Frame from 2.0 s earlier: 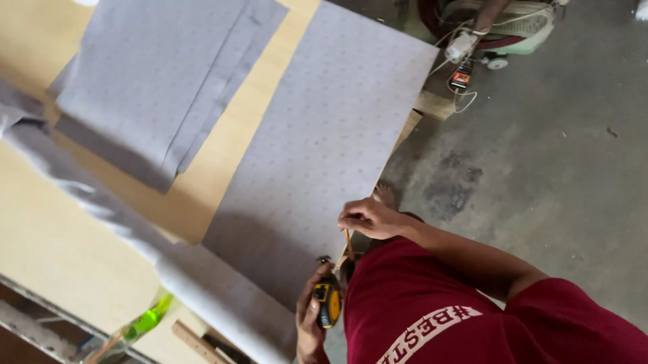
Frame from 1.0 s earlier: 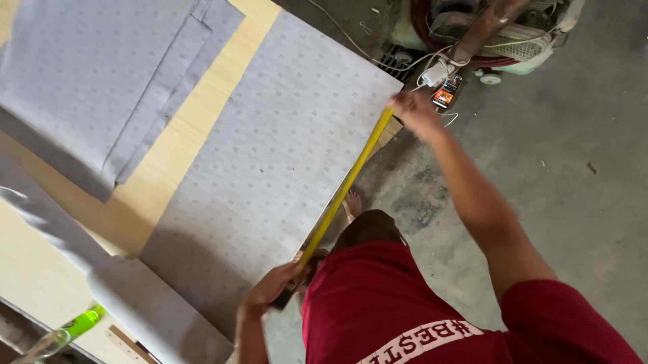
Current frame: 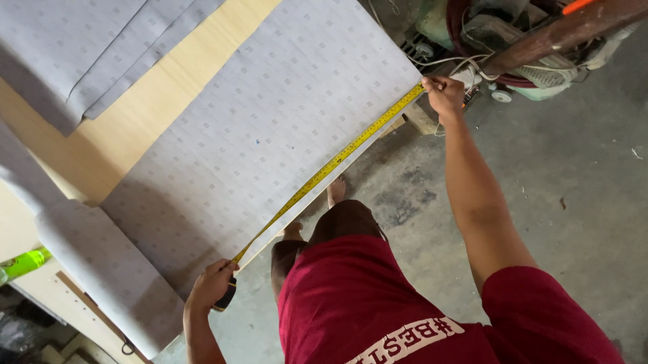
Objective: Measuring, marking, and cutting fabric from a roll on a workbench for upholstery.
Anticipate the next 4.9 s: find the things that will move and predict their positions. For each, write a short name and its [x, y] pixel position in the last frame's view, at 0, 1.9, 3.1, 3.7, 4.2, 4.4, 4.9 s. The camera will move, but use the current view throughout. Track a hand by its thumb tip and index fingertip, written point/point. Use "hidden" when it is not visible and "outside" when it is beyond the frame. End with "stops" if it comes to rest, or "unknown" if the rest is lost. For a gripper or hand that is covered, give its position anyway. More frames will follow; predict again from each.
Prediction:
yellow and black tape measure: [225, 293] [253, 274] [249, 278] [250, 278] [244, 280] [241, 273] [245, 274]
left hand: [231, 265]/[240, 272] [257, 248]/[259, 251] [249, 252]/[253, 255] [252, 253]/[253, 257] [249, 253]/[251, 256] [248, 249]/[249, 250] [245, 248]/[247, 249]
right hand: [423, 78]/[425, 83] [416, 99]/[393, 106] [252, 243]/[271, 242] [254, 243]/[273, 243] [249, 245]/[264, 248] stops

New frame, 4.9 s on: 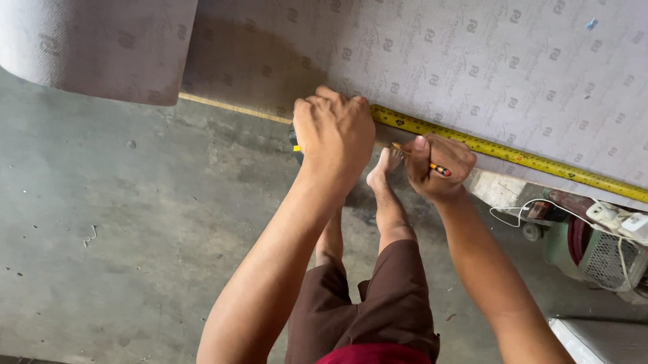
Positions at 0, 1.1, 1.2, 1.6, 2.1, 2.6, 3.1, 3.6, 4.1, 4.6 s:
yellow and black tape measure: [300, 145] [317, 175] [332, 182] [382, 164] outside outside outside outside outside outside
orange pencil: [423, 161] [482, 182] [517, 206] [619, 125] outside outside outside outside outside outside
left hand: [349, 118]/[343, 121] [372, 138]/[359, 146] [405, 153]/[388, 162] [527, 146]/[479, 166] outside outside outside outside outside outside
right hand: [424, 133]/[417, 166] [525, 163]/[476, 165] [553, 182]/[521, 184] outside outside outside outside outside outside outside

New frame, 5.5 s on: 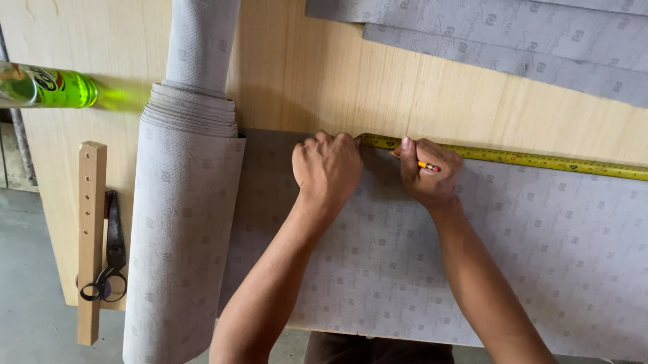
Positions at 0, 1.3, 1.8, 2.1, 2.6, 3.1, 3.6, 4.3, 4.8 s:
yellow and black tape measure: [349, 167] outside outside outside [114, 263] stops
orange pencil: [417, 163] hidden hidden hidden outside outside hidden hidden hidden
wooden straightedge with holes: [90, 243] [90, 243] [90, 243] [90, 243] [101, 214] outside outside [362, 230] [360, 253]
left hand: [350, 147]/[342, 157] outside outside outside/[34, 333] [91, 220]/[63, 205] outside outside [376, 242]/[364, 205] [376, 259]/[369, 228]

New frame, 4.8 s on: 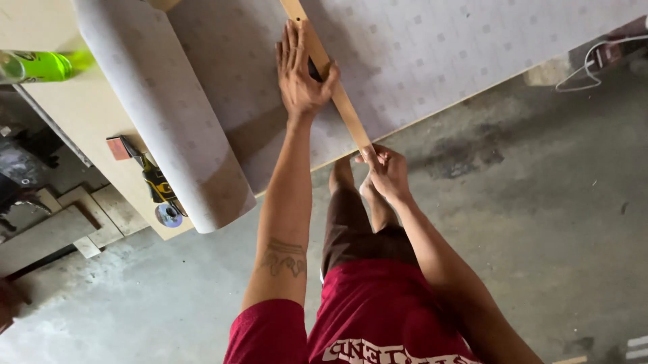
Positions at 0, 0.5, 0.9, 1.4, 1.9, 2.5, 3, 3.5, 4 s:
wooden straightedge with holes: [326, 71] [324, 64] [319, 53] [320, 52] [323, 61] [324, 60] [323, 49] stops
left hand: [336, 61]/[304, 27] [335, 61]/[303, 23] [334, 60]/[306, 21] [334, 59]/[305, 20] [339, 60]/[308, 23] [336, 60]/[305, 16] [346, 98]/[306, 13] [333, 91]/[305, 20] [340, 105]/[302, 17]
right hand: [365, 148]/[361, 152] [365, 147]/[358, 151] [364, 147]/[359, 149] [365, 146]/[358, 151] [367, 145]/[358, 153] [368, 141]/[359, 152] [387, 139]/[383, 135] outside outside

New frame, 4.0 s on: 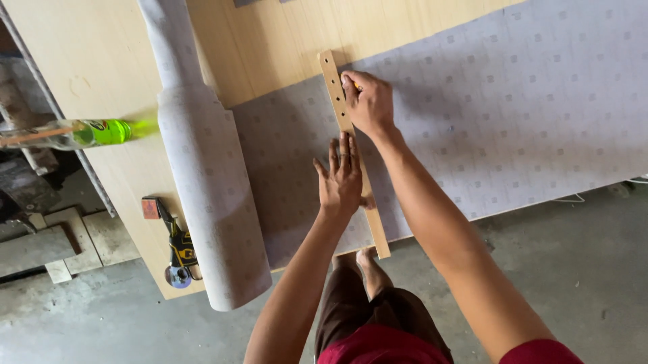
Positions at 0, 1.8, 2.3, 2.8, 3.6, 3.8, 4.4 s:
orange pencil: [355, 87] hidden hidden hidden [186, 250] stops
wooden straightedge with holes: [354, 155] [356, 143] [326, 194] [188, 271] [158, 239] [148, 247] [156, 247]
left hand: [366, 206]/[350, 138] [370, 172]/[338, 143] [326, 230]/[326, 225] [210, 332]/[197, 320] [146, 276]/[149, 270] [144, 283]/[138, 276] [192, 262]/[189, 252]

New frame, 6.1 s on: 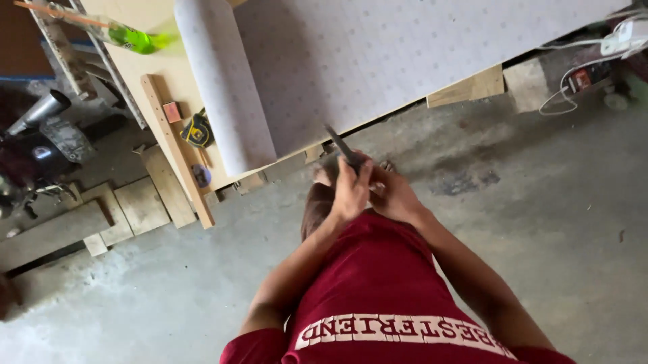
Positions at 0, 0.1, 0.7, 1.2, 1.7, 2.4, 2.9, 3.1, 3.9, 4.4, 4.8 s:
large black scissors: [351, 159] [372, 158] [400, 155] [403, 160] [403, 158] [397, 153] [397, 152] [398, 154] [402, 155] [387, 136] [385, 133]
left hand: [369, 162]/[364, 159] [389, 163]/[379, 161] [399, 159]/[396, 165] [377, 152]/[377, 151] [368, 127]/[360, 119] [368, 124]/[359, 113] [370, 122]/[368, 109] [367, 120]/[369, 111] [368, 114]/[368, 118] stops
right hand: [363, 191]/[363, 185] [378, 192]/[381, 189] [397, 189]/[409, 195] [401, 191]/[411, 200] [406, 185]/[414, 193] [400, 180]/[411, 188] [400, 179]/[410, 188] [400, 183]/[413, 190] [405, 183]/[414, 191] [386, 166]/[398, 171] [382, 164]/[396, 171]

